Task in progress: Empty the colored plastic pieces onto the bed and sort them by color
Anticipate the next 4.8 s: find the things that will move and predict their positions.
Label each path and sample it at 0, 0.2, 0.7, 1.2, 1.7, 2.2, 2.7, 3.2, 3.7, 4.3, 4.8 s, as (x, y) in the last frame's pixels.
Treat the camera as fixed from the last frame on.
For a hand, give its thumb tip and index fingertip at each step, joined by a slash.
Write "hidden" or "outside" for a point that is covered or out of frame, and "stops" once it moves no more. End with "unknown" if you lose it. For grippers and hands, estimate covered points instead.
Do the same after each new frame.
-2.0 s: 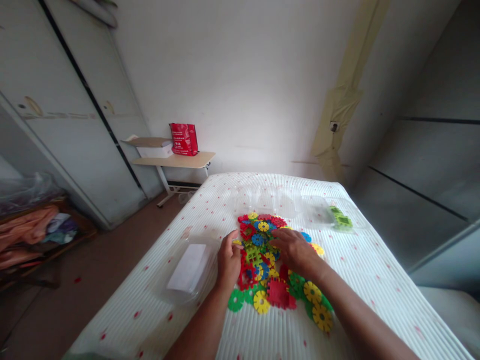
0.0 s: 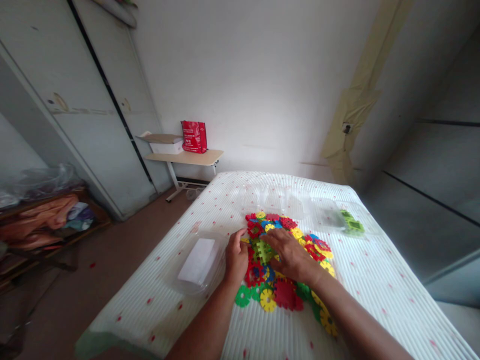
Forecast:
lime green notched plastic piece: hidden hidden hidden (278, 246) (278, 247) (276, 249) (288, 234) (352, 205) (344, 211) (344, 211) hidden
right hand: (273, 259)/(260, 240) (268, 263)/(256, 248) (269, 265)/(262, 248) (289, 256)/(280, 240) (282, 255)/(279, 239) (279, 260)/(275, 241) (295, 243)/(286, 221) (359, 212)/(350, 199) (352, 212)/(338, 204) (349, 211)/(343, 208) (297, 216)/(286, 215)

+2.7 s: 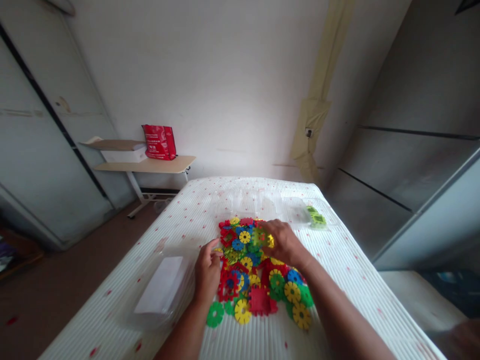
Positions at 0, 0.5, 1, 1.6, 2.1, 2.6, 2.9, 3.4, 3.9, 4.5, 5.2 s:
lime green notched plastic piece: (259, 238) (315, 202) (310, 208) (309, 207) hidden hidden hidden hidden hidden hidden hidden
left hand: (216, 254)/(217, 241) (216, 254)/(217, 241) (216, 253)/(217, 242) (215, 254)/(217, 242) (215, 256)/(220, 241) (229, 256)/(235, 242) (227, 255)/(232, 241) (227, 254)/(227, 237) (222, 257)/(231, 256) (240, 265)/(237, 245) (234, 261)/(230, 256)
right hand: (266, 246)/(257, 225) (321, 207)/(314, 196) (316, 208)/(305, 202) (313, 207)/(309, 205) (267, 219)/(258, 219) (244, 237)/(237, 238) (254, 235)/(252, 237) (238, 237)/(234, 240) (261, 246)/(258, 251) (275, 238)/(274, 242) (264, 273)/(261, 268)

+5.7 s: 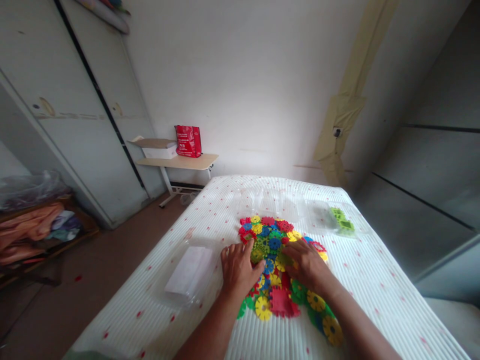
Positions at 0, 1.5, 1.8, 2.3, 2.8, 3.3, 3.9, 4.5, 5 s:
solid lime green square tile: (284, 259) (270, 259) (269, 257) (271, 257) (272, 258) (273, 258) (277, 255) (276, 254) (268, 254)
left hand: (260, 261)/(252, 240) (248, 258)/(257, 240) (250, 260)/(260, 241) (252, 261)/(262, 240) (252, 261)/(262, 240) (257, 261)/(261, 241) (256, 259)/(257, 237) (262, 267)/(267, 244) (262, 258)/(256, 236)
right hand: (288, 265)/(282, 256) (274, 268)/(267, 257) (273, 271)/(267, 249) (278, 269)/(269, 252) (278, 269)/(271, 254) (276, 272)/(270, 251) (280, 267)/(273, 245) (280, 271)/(274, 247) (271, 267)/(266, 244)

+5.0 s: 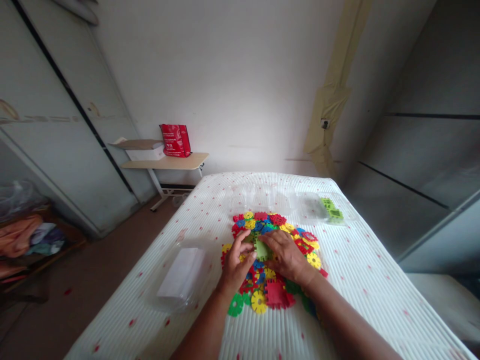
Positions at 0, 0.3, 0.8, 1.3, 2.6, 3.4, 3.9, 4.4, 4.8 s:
solid lime green square tile: (261, 249) (259, 247) (258, 245) (276, 230) (326, 201) (326, 201) (326, 201) hidden hidden
left hand: (255, 253)/(249, 232) (254, 252)/(246, 231) (253, 251)/(242, 230) (252, 248)/(241, 229) (249, 247)/(242, 232) (245, 244)/(240, 232) (238, 249)/(243, 237) (245, 252)/(248, 240) (243, 252)/(247, 250)
right hand: (265, 261)/(259, 239) (264, 260)/(261, 231) (264, 257)/(259, 236) (284, 239)/(280, 218) (341, 201)/(333, 191) (348, 213)/(352, 207) (280, 227)/(273, 227) (263, 242)/(263, 244) (271, 233)/(271, 237)

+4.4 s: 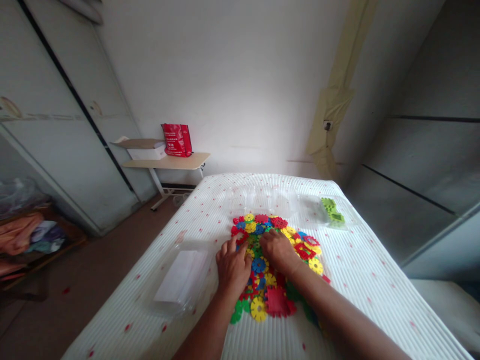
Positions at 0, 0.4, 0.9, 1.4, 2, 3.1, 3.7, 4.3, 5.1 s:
lime green openwork plastic pieces: (256, 244) (259, 241) (271, 234) (255, 244) (255, 242) (352, 204) (339, 213) (339, 213) hidden
left hand: (245, 256)/(248, 243) (243, 255)/(247, 253) (242, 249)/(246, 248) (243, 246)/(243, 245) (249, 250)/(245, 236) (248, 250)/(247, 241) (249, 249)/(248, 240) (239, 253)/(246, 250) (242, 254)/(250, 252)
right hand: (263, 246)/(263, 248) (272, 237)/(272, 241) (276, 230)/(273, 226) (268, 242)/(266, 238) (266, 241)/(262, 233) (356, 204)/(357, 200) (349, 203)/(349, 205) (333, 234)/(329, 235) (328, 257)/(319, 255)

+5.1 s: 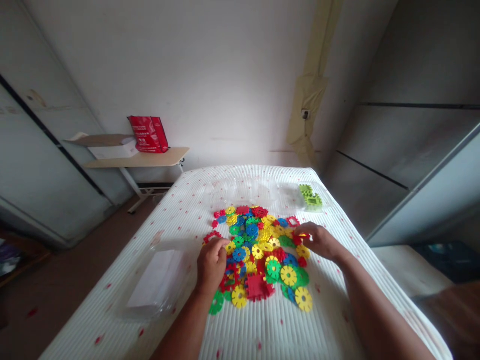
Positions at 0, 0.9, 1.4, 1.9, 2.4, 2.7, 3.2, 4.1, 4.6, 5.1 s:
lime green square frame piece: hidden hidden hidden hidden hidden hidden hidden (260, 226) (319, 195) (323, 193)
left hand: (222, 247)/(231, 244) (231, 293)/(225, 255) (229, 292)/(213, 255) (230, 290)/(220, 256) stops
right hand: (303, 240)/(295, 238) (257, 239)/(253, 230) (246, 236)/(233, 233) (257, 240)/(249, 228) (259, 221)/(252, 218) (246, 223)/(242, 211) (267, 242)/(257, 241) (268, 226)/(263, 220) (325, 196)/(323, 198) (329, 193)/(328, 196)

